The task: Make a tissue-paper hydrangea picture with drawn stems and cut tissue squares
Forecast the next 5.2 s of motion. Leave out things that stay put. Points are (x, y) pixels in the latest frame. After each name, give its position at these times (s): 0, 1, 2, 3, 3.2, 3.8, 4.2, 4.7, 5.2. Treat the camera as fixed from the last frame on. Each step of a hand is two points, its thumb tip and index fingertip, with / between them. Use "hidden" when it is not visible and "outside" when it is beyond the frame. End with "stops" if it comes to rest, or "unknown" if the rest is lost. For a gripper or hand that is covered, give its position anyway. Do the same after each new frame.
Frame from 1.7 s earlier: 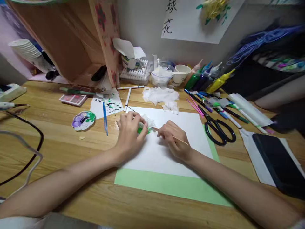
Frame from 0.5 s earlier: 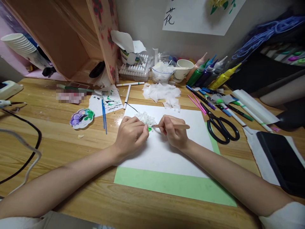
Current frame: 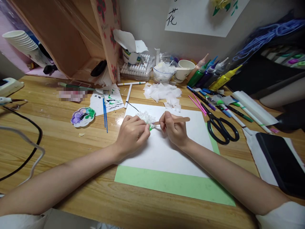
wooden craft stick: (172, 121) (174, 108) (177, 141) (157, 119) (151, 110) (183, 109) (178, 104) (164, 121) (174, 128)
white tissue square: hidden (166, 103) (146, 130) (145, 123) (144, 123) hidden hidden hidden hidden
white tissue square: hidden hidden hidden hidden hidden (174, 103) (171, 101) (144, 122) (145, 132)
left hand: (149, 126)/(147, 137) (147, 126)/(146, 138) (145, 127)/(144, 128) (131, 113)/(132, 113) (131, 113)/(131, 113) (129, 112)/(131, 113) (129, 111)/(132, 112) (136, 114)/(138, 116) (145, 132)/(144, 134)
right hand: (166, 112)/(163, 129) (169, 107)/(169, 108) (174, 132)/(165, 145) (152, 109)/(153, 127) (142, 103)/(148, 122) (174, 104)/(175, 103) (173, 103)/(173, 102) (150, 123)/(156, 121) (176, 119)/(161, 122)

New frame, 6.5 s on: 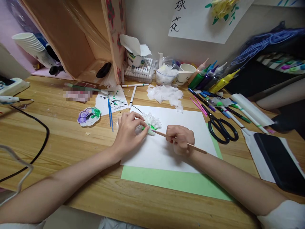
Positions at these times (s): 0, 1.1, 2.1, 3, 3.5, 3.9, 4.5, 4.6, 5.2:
wooden craft stick: (179, 141) (166, 130) (158, 127) (157, 119) (155, 113) (184, 98) (170, 100) (174, 98) (172, 123)
white tissue square: (149, 130) (146, 126) (142, 126) (142, 127) (142, 126) hidden hidden hidden hidden
white tissue square: hidden hidden hidden hidden hidden hidden (161, 95) (160, 96) (152, 135)
left hand: (147, 127)/(147, 128) (134, 116)/(135, 116) (133, 116)/(135, 117) (132, 115)/(135, 117) (133, 116)/(135, 117) (133, 115)/(134, 117) (132, 115)/(134, 116) (133, 114)/(134, 115) (151, 133)/(148, 134)
right hand: (177, 133)/(170, 144) (159, 124)/(157, 133) (147, 121)/(152, 131) (150, 110)/(152, 124) (146, 105)/(150, 121) (177, 90)/(170, 102) (165, 98)/(163, 98) (165, 99)/(166, 98) (166, 119)/(161, 121)

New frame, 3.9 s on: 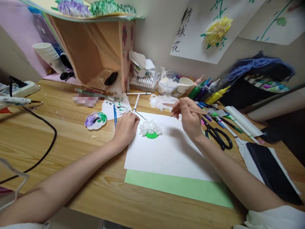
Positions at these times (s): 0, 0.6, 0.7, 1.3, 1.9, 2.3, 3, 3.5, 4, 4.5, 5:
wooden craft stick: (185, 108) (172, 109) (176, 107) (175, 129) (170, 141) (167, 139) (155, 120) (162, 127) (161, 123) (160, 120) (182, 115)
white tissue square: hidden (163, 104) (164, 105) (156, 140) (150, 135) (149, 132) (147, 132) (147, 132) (147, 132) (148, 131) hidden
left hand: (137, 121)/(139, 122) (137, 121)/(138, 122) (137, 120)/(138, 121) (155, 138)/(152, 139) (147, 131)/(146, 132) (142, 123)/(140, 126) (139, 124)/(138, 125) stops
right hand: (179, 101)/(172, 110) (167, 107)/(166, 107) (168, 108)/(168, 107) (169, 126)/(165, 127) (169, 136)/(159, 143) (165, 134)/(157, 141) (144, 112)/(151, 129) (158, 116)/(157, 132) (156, 112)/(155, 129) (154, 110)/(155, 127) (176, 111)/(174, 111)

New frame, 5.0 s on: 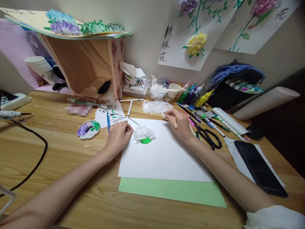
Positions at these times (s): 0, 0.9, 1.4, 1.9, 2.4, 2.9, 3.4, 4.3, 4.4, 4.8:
wooden craft stick: (173, 119) (172, 114) (169, 115) (173, 113) (179, 110) (175, 114) (172, 115) (173, 143) (174, 146) (169, 144)
white tissue square: (166, 114) (162, 111) (163, 114) (165, 116) (166, 116) (165, 116) (162, 115) (150, 138) stops
left hand: (132, 130)/(131, 132) (132, 130)/(131, 132) (132, 130)/(131, 132) (132, 130)/(131, 132) (132, 130)/(131, 132) (133, 130)/(132, 131) (132, 130)/(131, 132) (148, 137)/(147, 139) (148, 137)/(147, 138) (148, 134)/(148, 135)
right hand: (167, 115)/(165, 116) (165, 112)/(165, 112) (167, 115)/(164, 117) (169, 113)/(166, 113) (170, 111)/(172, 110) (170, 113)/(168, 114) (164, 114)/(165, 114) (178, 140)/(160, 141) (179, 142)/(162, 149) (168, 139)/(160, 149)

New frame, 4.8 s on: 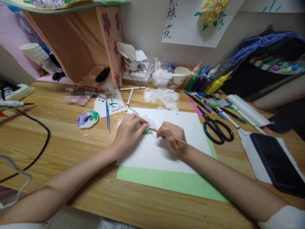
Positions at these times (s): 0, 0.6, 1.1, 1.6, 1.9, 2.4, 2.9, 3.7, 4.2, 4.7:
wooden craft stick: (168, 135) (160, 123) (164, 119) (172, 115) (172, 114) (160, 132) (156, 134) (148, 143) (147, 129) (152, 129)
white tissue square: (161, 109) hidden hidden (161, 111) (160, 114) (146, 139) (133, 140) (136, 133) (132, 131) (130, 131)
left hand: (147, 125)/(147, 125) (131, 117)/(131, 117) (131, 117)/(131, 118) (130, 117)/(131, 118) (128, 115)/(130, 116) (144, 138)/(144, 135) (131, 137)/(131, 139) (133, 128)/(132, 130) (128, 126)/(130, 126) (128, 126)/(131, 126)
right hand: (167, 130)/(158, 141) (157, 113)/(156, 131) (159, 108)/(158, 129) (166, 118)/(165, 117) (168, 115)/(165, 115) (155, 138)/(150, 137) (155, 130)/(145, 133) (140, 139)/(142, 146) (143, 119)/(143, 133) (146, 118)/(146, 136)

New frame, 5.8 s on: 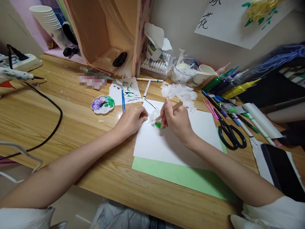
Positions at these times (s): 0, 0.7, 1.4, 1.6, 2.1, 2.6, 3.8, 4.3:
wooden craft stick: (169, 111) (187, 97) (191, 92) (190, 114) (191, 134) (181, 137) (179, 131) (175, 121)
white tissue square: hidden (177, 94) (176, 89) (169, 121) (161, 124) (162, 125) (161, 124) (157, 122)
left hand: (146, 118)/(147, 119) (145, 116)/(147, 117) (148, 106)/(148, 105) (163, 120)/(160, 114) (156, 123)/(154, 126) (154, 120)/(151, 122) (146, 117)/(145, 117) (146, 117)/(145, 117)
right hand: (164, 99)/(161, 118) (180, 99)/(180, 100) (182, 95)/(183, 95) (176, 118)/(180, 117) (192, 131)/(174, 132) (178, 131)/(167, 138) (172, 127)/(170, 138) (171, 112)/(168, 129)

